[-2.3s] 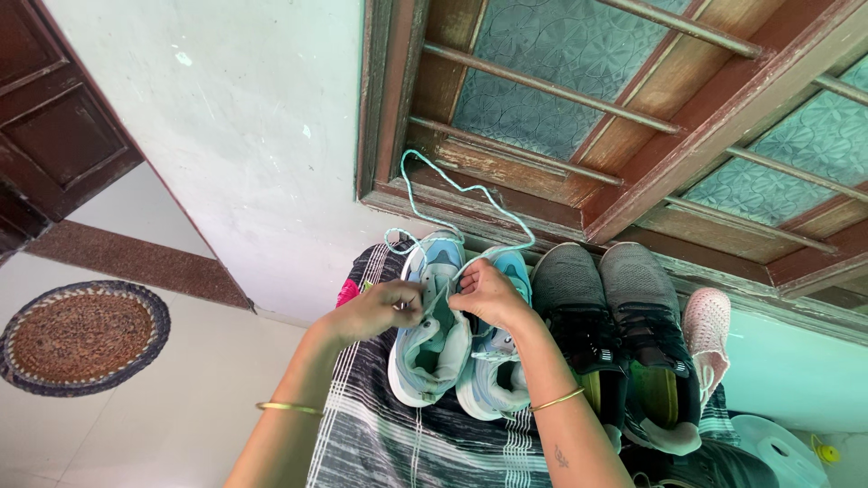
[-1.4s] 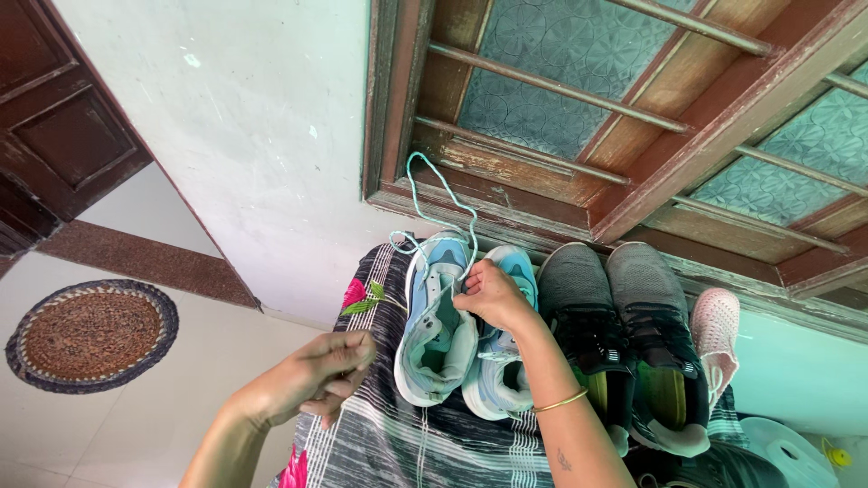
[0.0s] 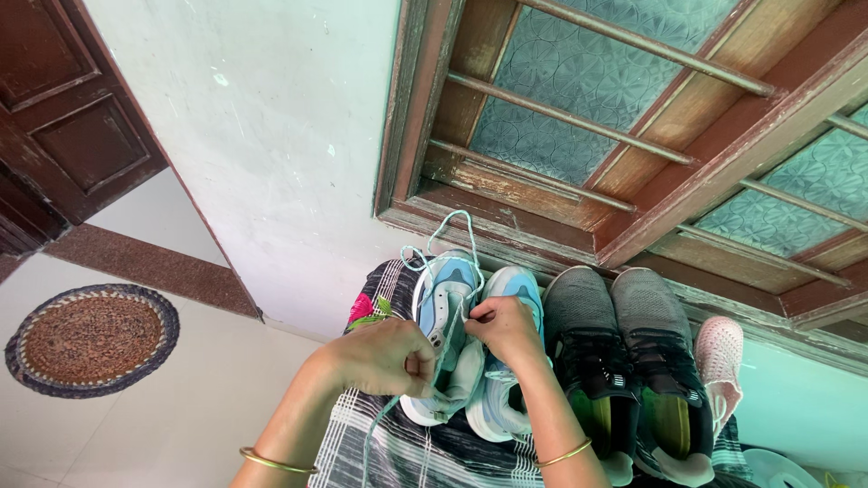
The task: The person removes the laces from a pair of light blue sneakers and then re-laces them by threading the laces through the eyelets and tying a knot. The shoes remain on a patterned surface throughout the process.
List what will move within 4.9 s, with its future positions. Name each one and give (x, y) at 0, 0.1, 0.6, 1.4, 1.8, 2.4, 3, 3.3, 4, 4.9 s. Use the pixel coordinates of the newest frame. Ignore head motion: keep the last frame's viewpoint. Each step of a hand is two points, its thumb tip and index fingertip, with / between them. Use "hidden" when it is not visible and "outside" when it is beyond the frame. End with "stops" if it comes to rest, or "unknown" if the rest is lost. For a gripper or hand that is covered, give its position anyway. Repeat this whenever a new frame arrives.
light blue shoelace: (448, 319) (450, 331) (458, 292) (470, 269) (470, 289) (487, 284) (478, 284) (477, 284) (461, 279) (447, 269)
light blue sneaker: (443, 336) (445, 331) (452, 339) (452, 339) (452, 339) (474, 330) (466, 323) (457, 320) (443, 331) (444, 330)
left hand: (426, 403)/(421, 397) (430, 421)/(424, 413) (465, 284)/(463, 289) (412, 269)/(414, 272) (430, 283)/(432, 281) (470, 300)/(465, 292) (469, 316)/(439, 287) (450, 313)/(433, 292) (429, 307)/(429, 298) (428, 306)/(432, 294)
right hand: (466, 327)/(473, 317) (465, 327)/(473, 316) (463, 305)/(468, 291) (533, 264)/(531, 269) (527, 273)/(533, 280) (479, 310)/(485, 294) (484, 302)/(481, 296) (491, 284)/(488, 280) (463, 298)/(460, 291) (452, 299)/(451, 281)

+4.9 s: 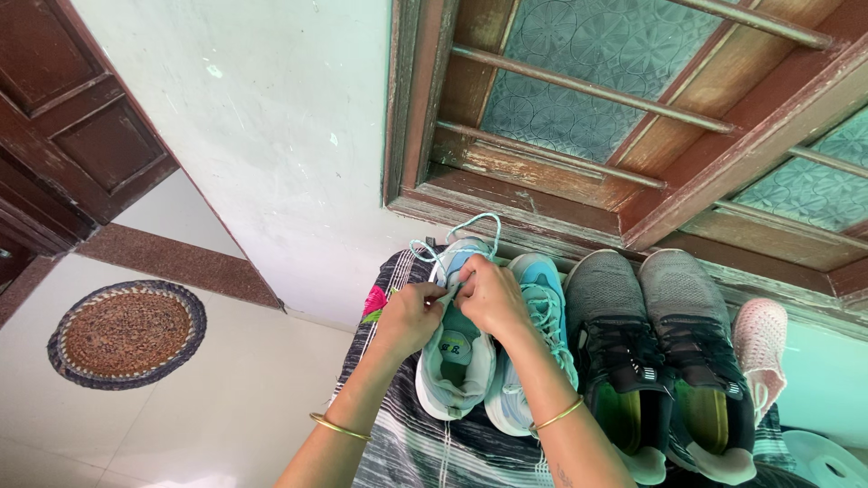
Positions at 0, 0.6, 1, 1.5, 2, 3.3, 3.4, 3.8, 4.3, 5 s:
light blue shoelace: (458, 268) (449, 282) (432, 294) (432, 293) (445, 298) (421, 306) (413, 300) (417, 300) (462, 292) (478, 298)
left hand: (440, 308)/(444, 294) (441, 292)/(434, 298) (332, 244)/(337, 253) (411, 278)/(411, 268) (436, 303)/(425, 303) (380, 314)/(382, 315) (355, 292)/(357, 295) (349, 270)/(356, 268) (457, 295)/(466, 285) (476, 320)/(482, 316)
right hand: (464, 300)/(463, 281) (474, 336)/(505, 322) (477, 334)/(501, 314) (471, 334)/(493, 310) (474, 327)/(489, 315) (476, 320)/(496, 287) (476, 307)/(502, 271) (500, 274)/(501, 264) (490, 331)/(490, 314) (497, 329)/(490, 315)

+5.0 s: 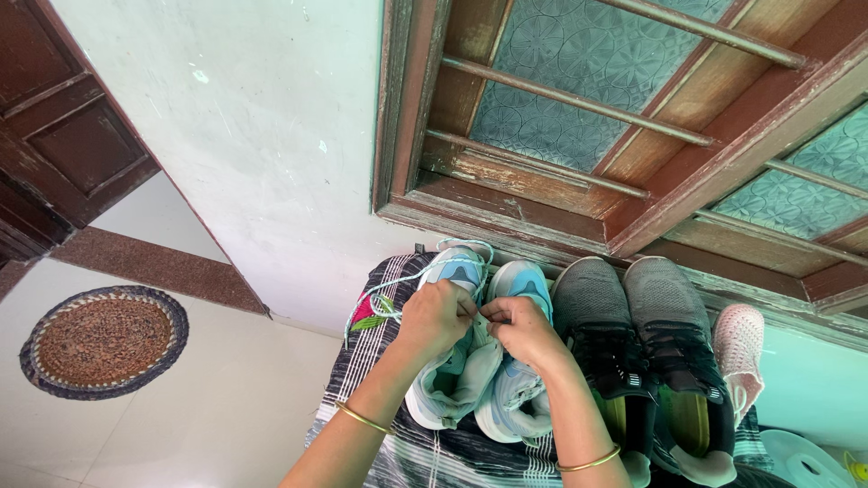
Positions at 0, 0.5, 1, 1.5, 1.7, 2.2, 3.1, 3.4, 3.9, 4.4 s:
light blue shoelace: (468, 298) (476, 301) (487, 312) (476, 313) (467, 306) (479, 319) (474, 314) (467, 309) (456, 307) (445, 306)
left hand: (466, 321)/(472, 316) (465, 324)/(472, 299) (451, 329)/(427, 272) (455, 328)/(424, 287) (451, 326)/(418, 287) (450, 326)/(436, 301) (471, 343)/(446, 298) (455, 346)/(430, 320) (438, 335)/(424, 328) (429, 329)/(422, 325)
right hand: (487, 329)/(480, 315) (486, 324)/(479, 317) (589, 284)/(581, 280) (498, 310)/(495, 307) (479, 324)/(493, 326) (553, 317)/(566, 342) (509, 313)/(498, 302) (485, 304)/(482, 299) (457, 315)/(453, 309) (443, 328)/(455, 313)

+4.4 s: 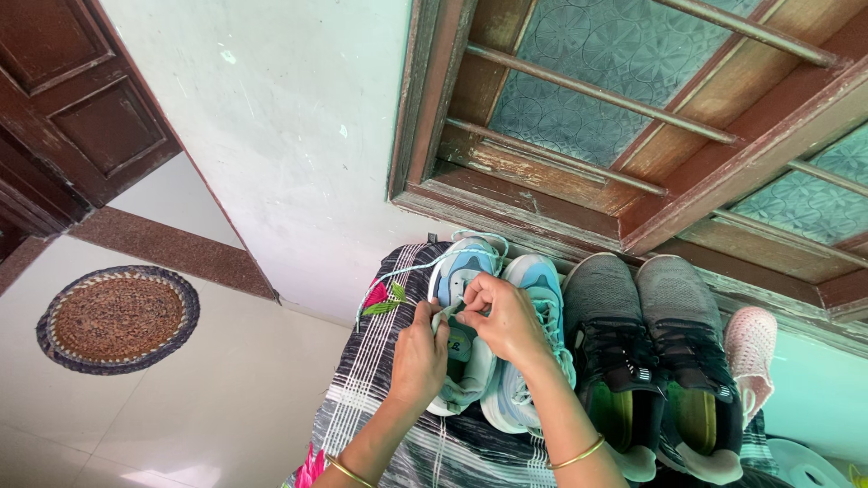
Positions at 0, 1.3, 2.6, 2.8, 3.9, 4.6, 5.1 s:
light blue shoelace: (461, 296) (457, 300) (445, 301) (456, 305) (444, 311) (414, 298) (465, 295)
left hand: (443, 317)/(436, 313) (445, 306)/(446, 316) (408, 288)/(405, 281) (450, 318)/(443, 311) (411, 308)/(396, 317) (284, 193)/(300, 168) (443, 286)/(456, 282)
right hand: (458, 317)/(471, 303) (458, 323)/(476, 263) (479, 339)/(506, 295) (486, 332)/(502, 321) (484, 333)/(499, 337) (486, 347)/(500, 334) (500, 343)/(500, 342)

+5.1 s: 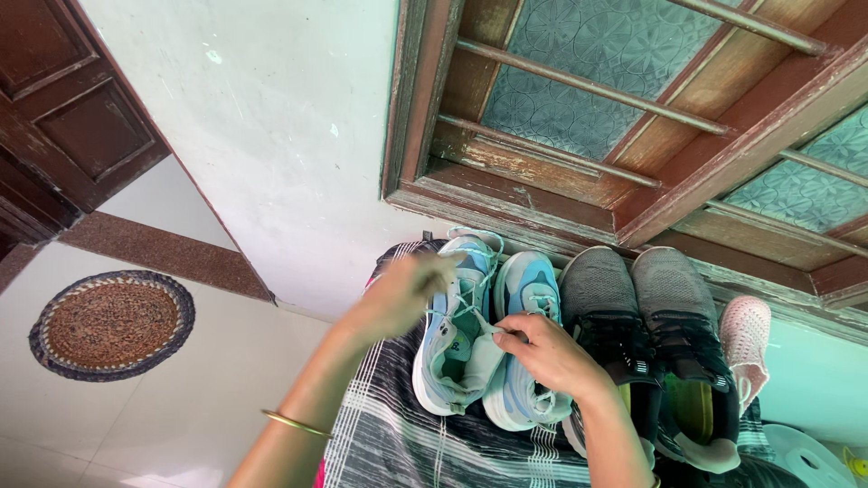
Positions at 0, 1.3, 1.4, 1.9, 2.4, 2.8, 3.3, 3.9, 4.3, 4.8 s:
left hand: (436, 283)/(449, 278) (452, 302)/(464, 299) (451, 301)/(463, 297) (448, 307)/(450, 294) (460, 294)/(441, 302) (451, 294)/(442, 300) (452, 297)/(438, 312) (453, 304)/(447, 317) (441, 292)/(443, 299) (444, 303)/(442, 297)
right hand: (495, 337)/(494, 337) (484, 314)/(484, 307) (483, 314)/(484, 307) (479, 313)/(483, 309) (478, 312)/(483, 310) (479, 313)/(484, 309) (480, 313)/(482, 305) (478, 311)/(478, 301) (482, 306)/(487, 300) (481, 308)/(487, 301)

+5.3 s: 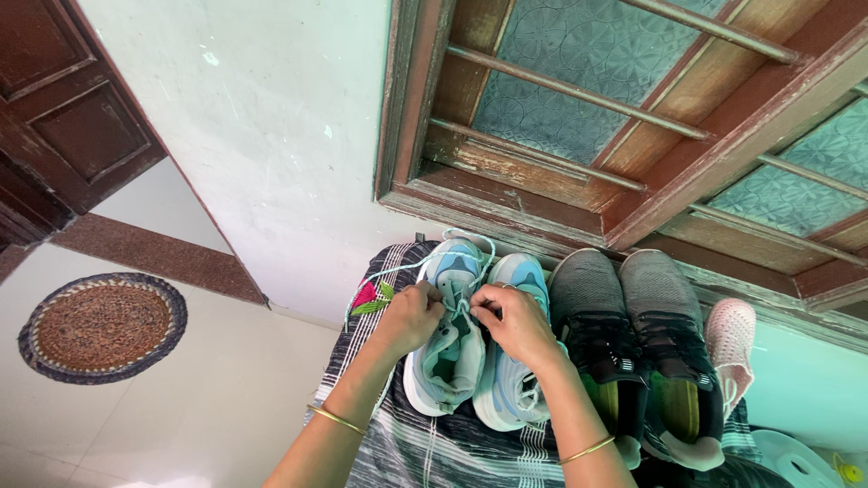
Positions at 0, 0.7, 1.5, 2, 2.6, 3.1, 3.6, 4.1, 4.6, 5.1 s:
light blue shoelace: (457, 302) (456, 303) (444, 309) (429, 310) (400, 271) (414, 250) (452, 287) (461, 297) stops
left hand: (440, 305)/(436, 299) (442, 319)/(437, 314) (428, 299)/(432, 312) (388, 296)/(402, 308) (313, 186)/(331, 213) (376, 124)/(379, 100) (451, 265)/(461, 261) (463, 325)/(457, 319) (475, 339)/(475, 334) (473, 337)/(471, 326)
right hand: (475, 313)/(477, 306) (476, 306)/(481, 284) (478, 329)/(490, 305) (475, 328)/(481, 305) (474, 344)/(478, 330) (481, 345)/(481, 335) (500, 339)/(487, 325) (497, 340)/(486, 325) (492, 341)/(484, 327) (501, 344)/(481, 330)

